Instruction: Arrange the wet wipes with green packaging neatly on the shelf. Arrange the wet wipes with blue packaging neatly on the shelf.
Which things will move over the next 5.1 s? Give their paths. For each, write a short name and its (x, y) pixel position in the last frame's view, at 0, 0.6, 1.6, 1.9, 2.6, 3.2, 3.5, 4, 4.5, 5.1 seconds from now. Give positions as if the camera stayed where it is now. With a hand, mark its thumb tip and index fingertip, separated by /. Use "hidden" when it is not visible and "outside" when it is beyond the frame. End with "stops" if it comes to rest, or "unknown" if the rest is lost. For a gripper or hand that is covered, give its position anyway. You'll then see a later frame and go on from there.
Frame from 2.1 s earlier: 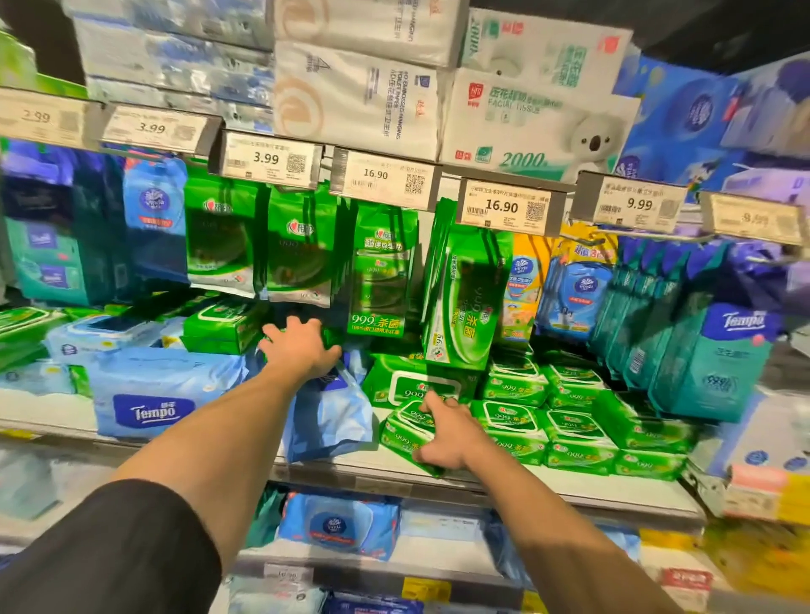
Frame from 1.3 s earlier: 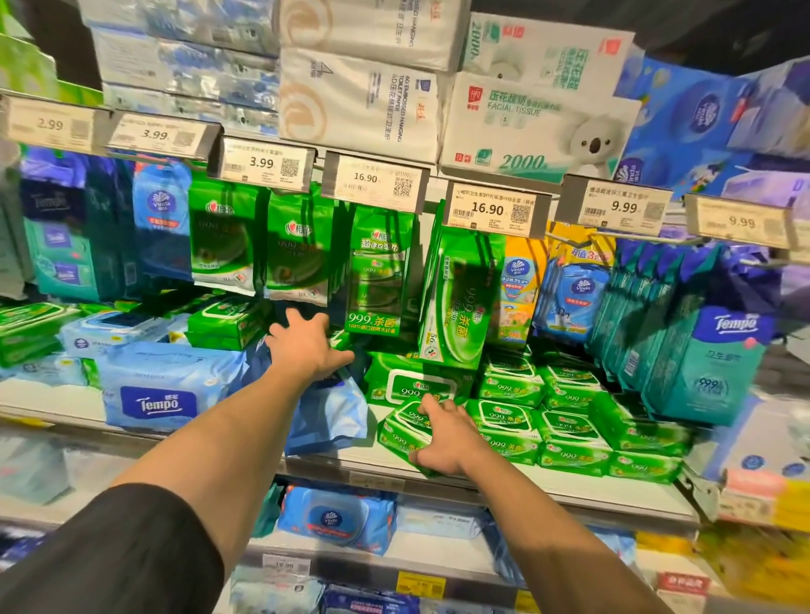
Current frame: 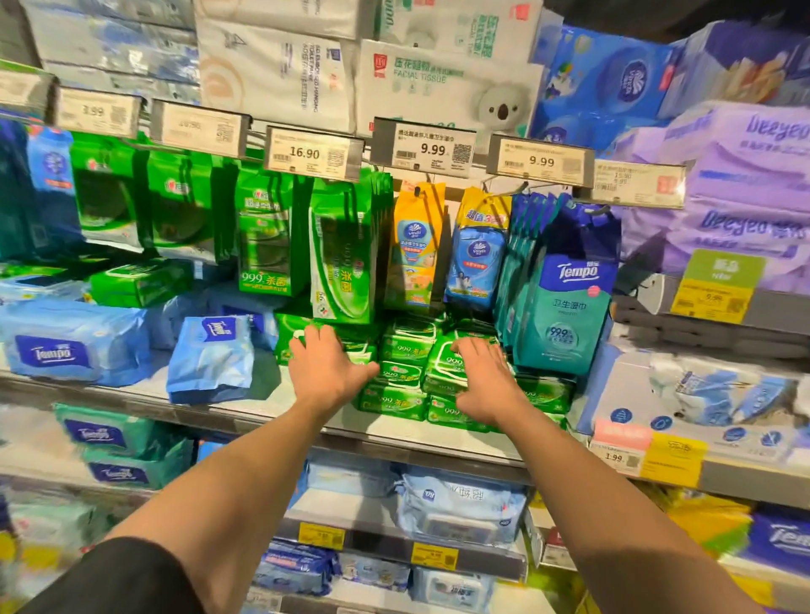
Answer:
blue Tempo wipes pack: (211, 357) (211, 357) (211, 357) (211, 357) (211, 357) (211, 357) (211, 357) (211, 357) (211, 357) (196, 352)
left hand: (375, 367)/(332, 348) (434, 371)/(395, 352) (400, 379)/(381, 345) (402, 379)/(387, 343) (324, 372)/(319, 345) (159, 345)/(157, 328) (49, 335)/(52, 318) outside (13, 310)/(26, 285) (70, 288)/(77, 286)
right hand: (463, 396)/(454, 348) (469, 390)/(456, 343) (441, 385)/(448, 344) (441, 386)/(448, 342) (444, 384)/(449, 341) (340, 388)/(352, 364) (188, 360)/(214, 341) (100, 309)/(119, 299) (144, 299)/(166, 299) (145, 350)/(237, 338)

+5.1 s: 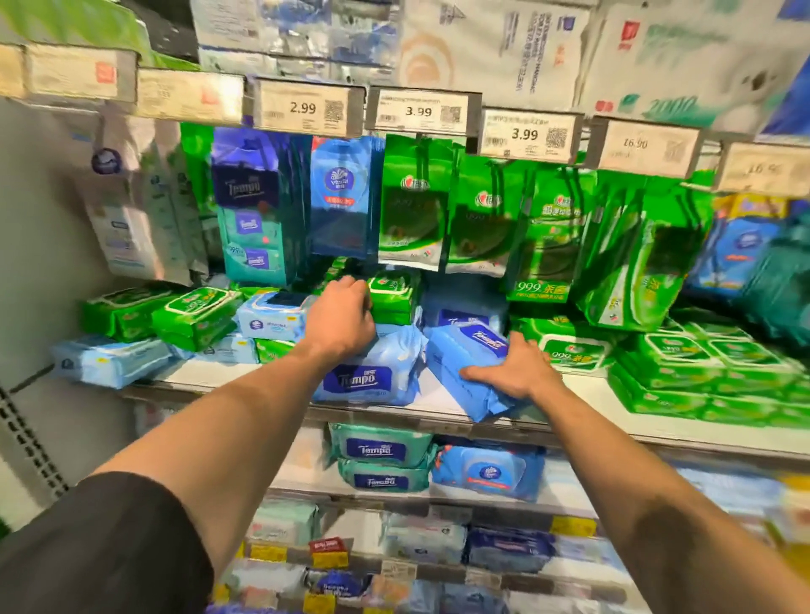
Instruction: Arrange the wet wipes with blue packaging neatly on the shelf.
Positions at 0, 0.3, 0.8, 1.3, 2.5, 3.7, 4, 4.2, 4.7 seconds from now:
blue Tempo wipes pack: (471, 365) (471, 365) (473, 364) (472, 355) (475, 371) (472, 337) (473, 332) (476, 331) (491, 324)
left hand: (362, 311)/(365, 309) (380, 319)/(382, 315) (357, 327)/(354, 321) (364, 330)/(351, 328) stops
right hand: (457, 371)/(503, 348) (465, 384)/(508, 355) (461, 376)/(489, 338) (482, 393)/(468, 314) (453, 394)/(460, 332) (449, 356)/(453, 308) (450, 355)/(452, 307) (446, 358)/(454, 305) (418, 348)/(411, 313)

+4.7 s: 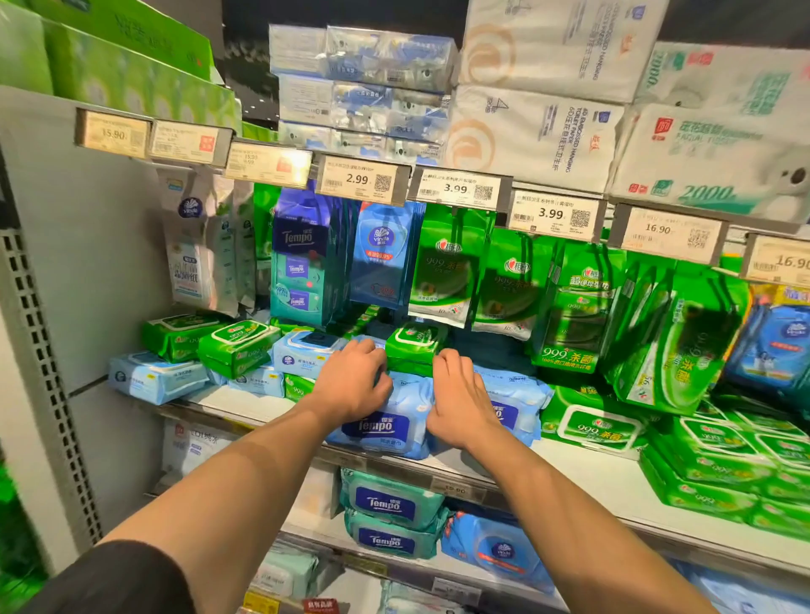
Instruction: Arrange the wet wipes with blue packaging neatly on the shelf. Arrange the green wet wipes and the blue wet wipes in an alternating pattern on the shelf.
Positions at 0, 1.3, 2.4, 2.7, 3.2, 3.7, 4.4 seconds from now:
blue Tempo wipes pack: (383, 417) (376, 412) (490, 428) (490, 431) (488, 429) (490, 423) (490, 423)
green wet wipes pack: (416, 347) (416, 347) (416, 347) (422, 344) (422, 341) (405, 361) (336, 383)
left hand: (386, 376)/(378, 374) (344, 373)/(339, 370) (418, 375)/(388, 347) (448, 360)/(404, 332) (442, 355)/(400, 324) (412, 387)/(387, 343) (331, 417)/(329, 352)
right hand: (437, 402)/(434, 366) (376, 448)/(393, 388) (498, 462)/(502, 395) (500, 463)/(503, 397) (499, 464)/(500, 394) (435, 421)/(438, 346) (335, 433)/(329, 351)

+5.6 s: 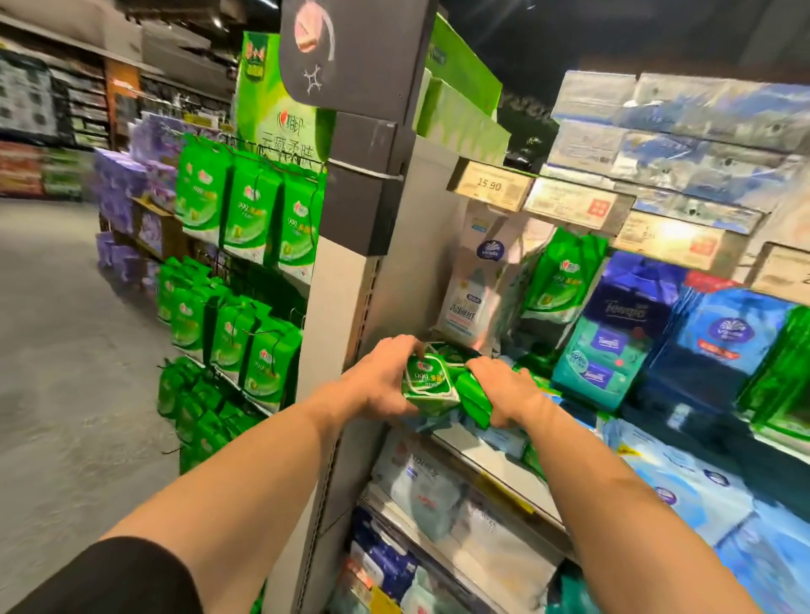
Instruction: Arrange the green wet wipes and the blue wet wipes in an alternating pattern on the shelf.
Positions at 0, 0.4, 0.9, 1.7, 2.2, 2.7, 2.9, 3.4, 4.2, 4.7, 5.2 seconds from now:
green wet wipes pack: (429, 382) (434, 378) (500, 408) outside outside outside outside outside outside outside outside
green wet wipes pack: (476, 392) (489, 402) (534, 482) outside outside outside outside outside outside stops
left hand: (432, 407)/(421, 351) (433, 410)/(424, 349) (523, 446)/(484, 387) outside outside outside outside outside outside outside outside
right hand: (487, 420)/(467, 366) (508, 434)/(481, 368) (572, 515)/(525, 443) outside outside outside outside outside outside outside outside

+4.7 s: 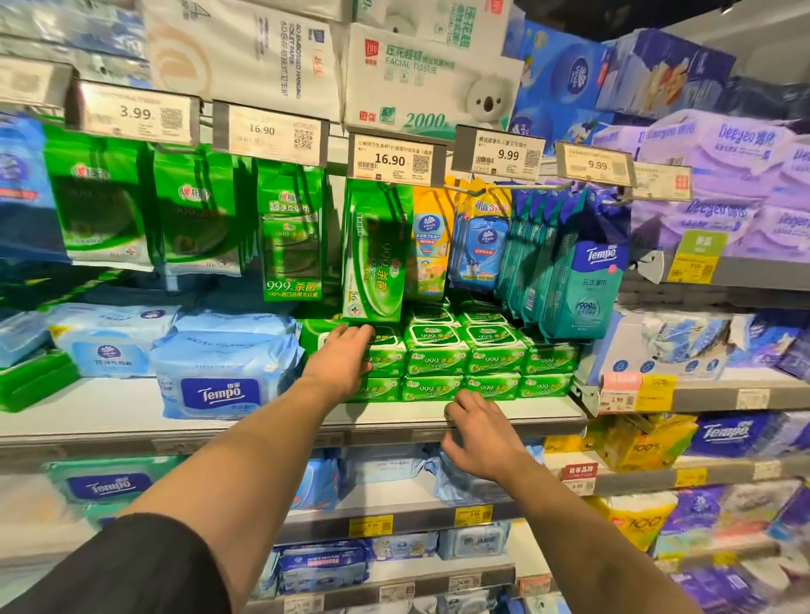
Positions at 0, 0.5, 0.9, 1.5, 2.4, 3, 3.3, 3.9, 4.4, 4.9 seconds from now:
small light-blue Vinda wipes pack: (19, 337) (19, 337) (19, 337) (19, 337) (19, 337) outside outside (52, 363) (109, 395) (129, 386)
left hand: (369, 362)/(369, 337) (361, 378)/(358, 335) (236, 360)/(230, 334) outside outside outside outside outside outside outside
right hand: (447, 433)/(456, 424) (443, 439)/(448, 422) (305, 416)/(319, 401) outside outside outside outside outside/(39, 347) (82, 422)/(111, 384) outside/(1, 368)

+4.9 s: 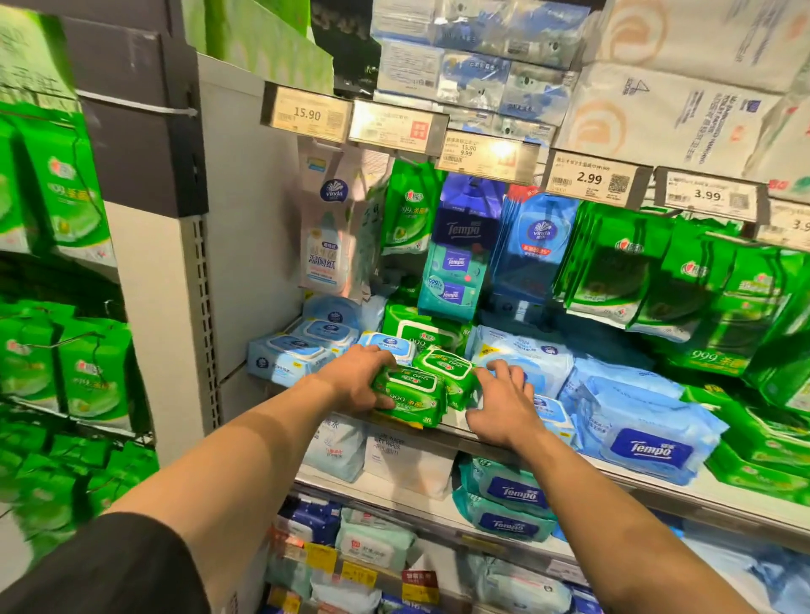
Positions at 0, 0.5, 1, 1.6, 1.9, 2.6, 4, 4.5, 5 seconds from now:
green wet wipes pack: (409, 395) (392, 387) stops
small light-blue Vinda wipes pack: (386, 348) (386, 348) (368, 353) (371, 348) (371, 324) (348, 327) (314, 310) stops
small light-blue Vinda wipes pack: (289, 358) (317, 350) (315, 367) (317, 369) (310, 367) (313, 368) (313, 368) (311, 366) (338, 364)
left hand: (392, 404)/(393, 366) (321, 366)/(299, 337) (309, 400)/(308, 340) (310, 400)/(313, 351) (303, 407)/(313, 352) (300, 407)/(309, 357) (303, 400)/(314, 352) (306, 400)/(311, 353) (331, 391)/(332, 345)
right hand: (475, 415)/(474, 377) (398, 356)/(409, 344) (361, 363)/(375, 350) (368, 367)/(380, 334) (357, 337)/(382, 293) (338, 344)/(369, 319) (309, 332)/(341, 323) (320, 341)/(350, 326) (381, 357)/(395, 348)

